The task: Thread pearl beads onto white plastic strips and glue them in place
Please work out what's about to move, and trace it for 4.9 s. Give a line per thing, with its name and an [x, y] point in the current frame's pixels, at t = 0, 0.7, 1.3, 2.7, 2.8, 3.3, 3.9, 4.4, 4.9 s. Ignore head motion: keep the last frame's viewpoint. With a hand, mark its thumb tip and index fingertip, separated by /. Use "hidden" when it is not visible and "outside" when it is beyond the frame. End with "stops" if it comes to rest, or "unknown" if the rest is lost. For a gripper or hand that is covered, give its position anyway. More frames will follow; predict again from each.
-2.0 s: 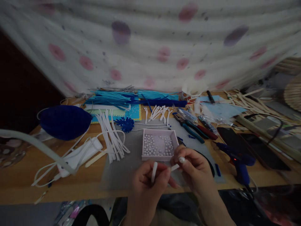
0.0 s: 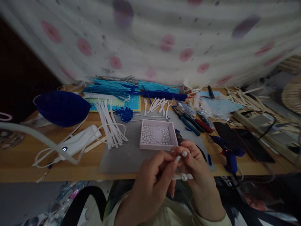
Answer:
white strip with pearl beads: [178, 169] [175, 167] [174, 169] [176, 162] [173, 161] [164, 146] [141, 139] [137, 135] [141, 134]
large white pearl bead: [185, 153] [176, 152] [173, 153] [177, 154] hidden hidden hidden hidden hidden
left hand: [176, 160]/[176, 171] [172, 159]/[172, 170] [170, 160]/[170, 171] [175, 154]/[172, 158] [171, 152]/[171, 156] [162, 141]/[161, 152] [142, 136]/[141, 145] [138, 132]/[139, 142] [141, 131]/[142, 141]
right hand: [184, 154]/[183, 144] [176, 151]/[175, 148] [174, 151]/[174, 150] [177, 157]/[173, 154] [175, 150]/[173, 150] [165, 139]/[163, 141] [185, 132]/[184, 140] [159, 134]/[155, 138] [157, 129]/[157, 131]

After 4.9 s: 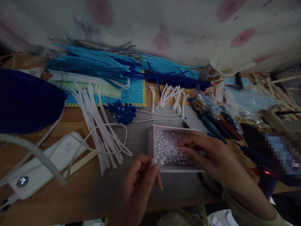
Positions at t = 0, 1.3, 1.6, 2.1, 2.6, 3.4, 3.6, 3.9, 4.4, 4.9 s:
white strip with pearl beads: [156, 162] [202, 179] [203, 180] [202, 179] [204, 181] [201, 175] [195, 169] [197, 171] [196, 176] [160, 166]
left hand: [159, 161]/[157, 171] [203, 184]/[203, 197] [206, 188]/[204, 199] [203, 188]/[200, 198] [207, 189]/[203, 203] [203, 179]/[200, 197] [200, 173]/[196, 188] [203, 174]/[198, 188] [200, 176]/[197, 190] [167, 165]/[161, 175]
right hand: [179, 147]/[178, 151] [212, 172]/[214, 172] [215, 172]/[217, 172] [215, 172]/[215, 173] [215, 172]/[215, 174] [209, 171]/[209, 170] [207, 166]/[203, 166] [205, 172]/[204, 170] [206, 177]/[207, 175] [220, 147]/[221, 156]

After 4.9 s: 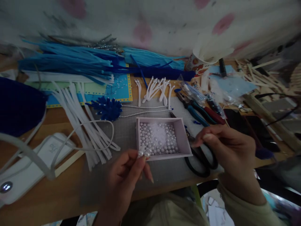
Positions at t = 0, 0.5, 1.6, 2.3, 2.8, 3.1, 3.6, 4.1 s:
white strip with pearl beads: [143, 154] [139, 152] [161, 155] [186, 163] [186, 161] [185, 160] [185, 161] [184, 164]
small white pearl bead: hidden hidden hidden [192, 142] [188, 140] [187, 145] [187, 146] [183, 153]
left hand: [148, 152]/[145, 163] [142, 151]/[140, 162] [161, 155]/[162, 167] [189, 160]/[193, 179] [184, 160]/[190, 174] [183, 160]/[189, 178] [183, 161]/[190, 175] [180, 163]/[187, 183]
right hand: [198, 131]/[200, 139] [191, 133]/[175, 121] [183, 125]/[186, 141] [193, 140]/[185, 145] [187, 139]/[179, 141] [185, 142]/[180, 145] [188, 144]/[183, 146] [185, 148]/[181, 151]

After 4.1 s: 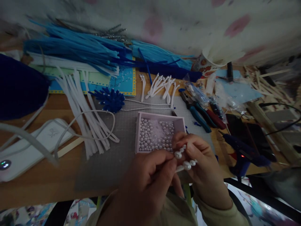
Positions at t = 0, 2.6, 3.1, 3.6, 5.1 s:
white strip with pearl beads: [182, 160] [213, 221] [202, 205] [168, 167] [143, 149]
blue hot glue gun: [244, 153] outside outside [258, 173] [243, 152]
left hand: [178, 159]/[183, 178] [181, 221]/[213, 216] [179, 207]/[207, 207] [153, 172]/[167, 170] [137, 154]/[144, 151]

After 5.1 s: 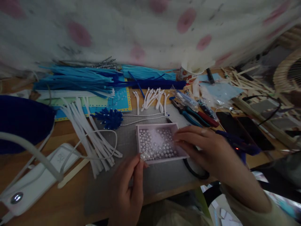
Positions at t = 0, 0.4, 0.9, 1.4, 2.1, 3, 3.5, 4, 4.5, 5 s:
white strip with pearl beads: [143, 158] [143, 156] [144, 154] [143, 153] [147, 150] [173, 144] [172, 144] [171, 144] [172, 145] [175, 147]
left hand: [139, 164]/[145, 160] [137, 163]/[144, 158] [138, 161]/[144, 157] [137, 160]/[143, 155] [140, 156]/[146, 152] [162, 150]/[170, 151] [162, 150]/[170, 157] [163, 149]/[171, 159] [163, 150]/[171, 160] [166, 153]/[173, 159]

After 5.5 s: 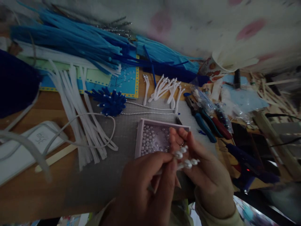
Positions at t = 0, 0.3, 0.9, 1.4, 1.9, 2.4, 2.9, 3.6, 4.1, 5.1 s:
white strip with pearl beads: [183, 159] [168, 156] [150, 154] [165, 160] [179, 167] [184, 167] [189, 171] [190, 171] [189, 172] [187, 170]
large white pearl bead: [179, 155] [164, 151] [146, 149] [161, 156] [174, 162] [180, 161] [185, 164] [184, 165] [184, 165] [182, 163]
small white pearl bead: [183, 150] [167, 147] hidden hidden [179, 158] [185, 158] [189, 159] [190, 159] [189, 161] [187, 158]
left hand: [170, 162]/[179, 178] [156, 158]/[168, 173] [141, 155]/[152, 168] [155, 160]/[166, 175] [162, 166]/[174, 182] [171, 167]/[180, 182] [178, 169]/[186, 189] [177, 170]/[183, 189] [175, 172]/[183, 188] [177, 168]/[181, 186]
right hand: [188, 133]/[182, 132] [187, 128]/[173, 126] [184, 135]/[175, 130] [185, 135]/[184, 129] [196, 140]/[189, 148] [192, 138]/[188, 143] [199, 144]/[191, 151] [199, 150]/[190, 155] [198, 152]/[190, 156] [236, 145]/[191, 151]

